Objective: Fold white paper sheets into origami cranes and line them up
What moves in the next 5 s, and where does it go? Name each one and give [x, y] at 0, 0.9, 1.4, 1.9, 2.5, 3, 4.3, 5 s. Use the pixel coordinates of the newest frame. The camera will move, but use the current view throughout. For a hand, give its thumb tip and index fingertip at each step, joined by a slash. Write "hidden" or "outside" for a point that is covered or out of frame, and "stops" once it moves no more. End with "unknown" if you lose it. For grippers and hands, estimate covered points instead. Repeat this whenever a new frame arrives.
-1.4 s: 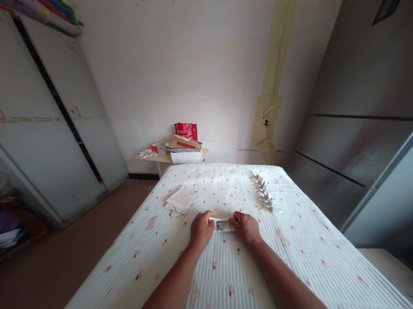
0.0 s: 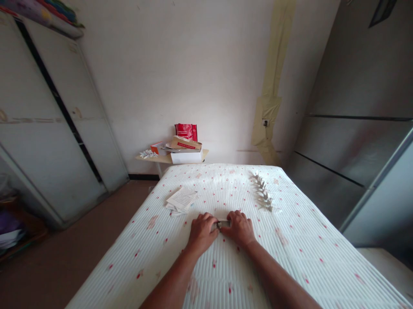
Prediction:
left hand: [217, 230]/[218, 224] [207, 231]/[217, 222] [205, 232]/[216, 222] [217, 230]/[217, 221] [206, 232]/[215, 223] [206, 232]/[216, 219] [212, 224]/[215, 219] [220, 223]/[218, 216]
right hand: [224, 227]/[228, 221] [239, 230]/[230, 220] [236, 225]/[229, 222] [225, 229]/[229, 221] [237, 231]/[230, 220] [235, 226]/[230, 216] [231, 217]/[231, 217] [228, 217]/[230, 220]

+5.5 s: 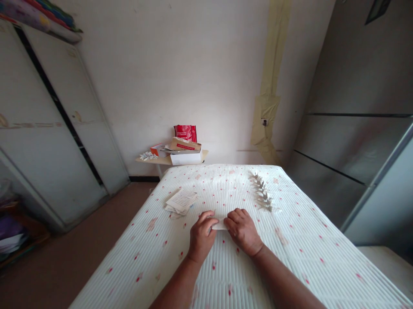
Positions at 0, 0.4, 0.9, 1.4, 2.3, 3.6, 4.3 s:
left hand: [211, 226]/[220, 223] [209, 229]/[219, 228] [210, 232]/[217, 233] [210, 233]/[216, 234] [208, 225]/[209, 229] [207, 221]/[210, 218] [209, 220]/[213, 221]
right hand: [227, 222]/[226, 227] [229, 226]/[225, 226] [229, 226]/[223, 223] [235, 222]/[226, 216] [230, 219]/[229, 225] [228, 215]/[230, 217] [227, 214]/[226, 215]

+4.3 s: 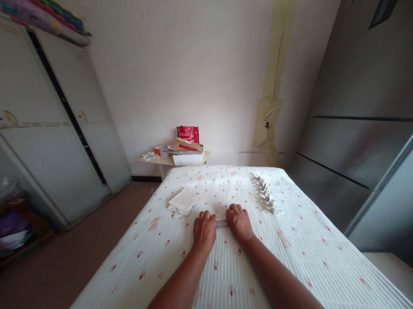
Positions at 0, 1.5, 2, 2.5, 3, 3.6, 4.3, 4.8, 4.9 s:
left hand: [212, 221]/[215, 222] [216, 228]/[215, 223] [216, 227]/[215, 222] [217, 227]/[213, 220] [209, 228]/[208, 220] [205, 227]/[207, 220] [210, 230]/[209, 214] [209, 231]/[213, 220] [209, 229]/[214, 221]
right hand: [229, 215]/[228, 216] [237, 223]/[236, 219] [232, 221]/[227, 222] [231, 224]/[226, 225] [231, 224]/[226, 225] [230, 223]/[226, 224] [238, 223]/[232, 220] [233, 227]/[225, 208] [232, 226]/[225, 206]

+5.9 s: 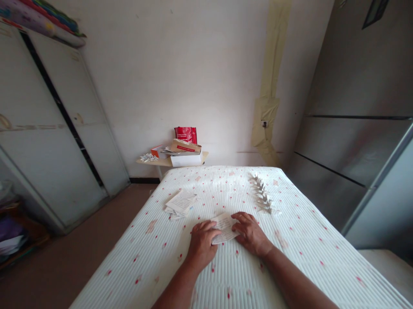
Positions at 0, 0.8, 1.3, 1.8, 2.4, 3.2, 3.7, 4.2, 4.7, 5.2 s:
left hand: [210, 244]/[223, 234] [207, 244]/[218, 243] [200, 237]/[208, 227] [205, 240]/[212, 233] [212, 241]/[219, 237] [215, 235]/[215, 236] [216, 237]/[217, 242] [217, 236]/[215, 242] [216, 236]/[213, 242] [216, 240]/[215, 241]
right hand: [240, 236]/[233, 233] [240, 238]/[230, 237] [241, 238]/[230, 232] [239, 236]/[231, 229] [231, 230]/[230, 231] [227, 233]/[227, 220] [225, 235]/[224, 238] stops

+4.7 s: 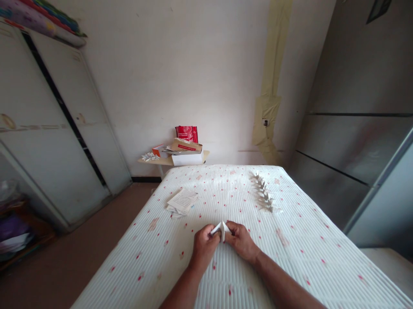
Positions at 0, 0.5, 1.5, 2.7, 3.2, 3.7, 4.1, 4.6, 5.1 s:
left hand: [217, 234]/[214, 240] [217, 238]/[216, 239] [218, 234]/[220, 233] [218, 234]/[220, 233] [219, 237]/[221, 238] [220, 237]/[219, 238] [221, 236]/[222, 229] [222, 244]/[221, 248] [222, 235]/[217, 241]
right hand: [222, 234]/[225, 238] [223, 233]/[226, 238] [222, 233]/[221, 237] [222, 233]/[220, 234] [224, 230]/[224, 234] [222, 232]/[225, 236] [225, 228]/[227, 233] [223, 230]/[226, 232] [225, 228]/[226, 226]

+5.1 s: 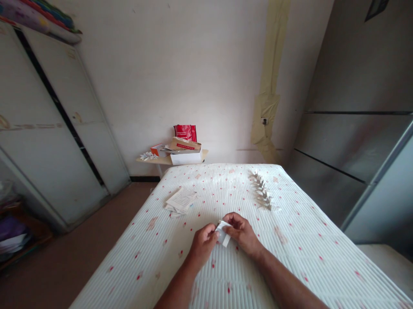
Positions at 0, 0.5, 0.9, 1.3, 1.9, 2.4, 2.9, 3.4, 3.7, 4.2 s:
left hand: [220, 233]/[216, 239] [220, 238]/[219, 242] [219, 241]/[218, 245] [221, 239]/[221, 240] [222, 233]/[222, 234] [217, 238]/[223, 234] [222, 241]/[222, 233] stops
right hand: [224, 227]/[224, 224] [225, 227]/[225, 228] [224, 229]/[224, 225] [227, 223]/[230, 223] [227, 222]/[228, 223] [232, 229]/[227, 230] [228, 228]/[229, 226] [234, 226]/[231, 226] [237, 225]/[232, 223] [232, 242]/[227, 235]

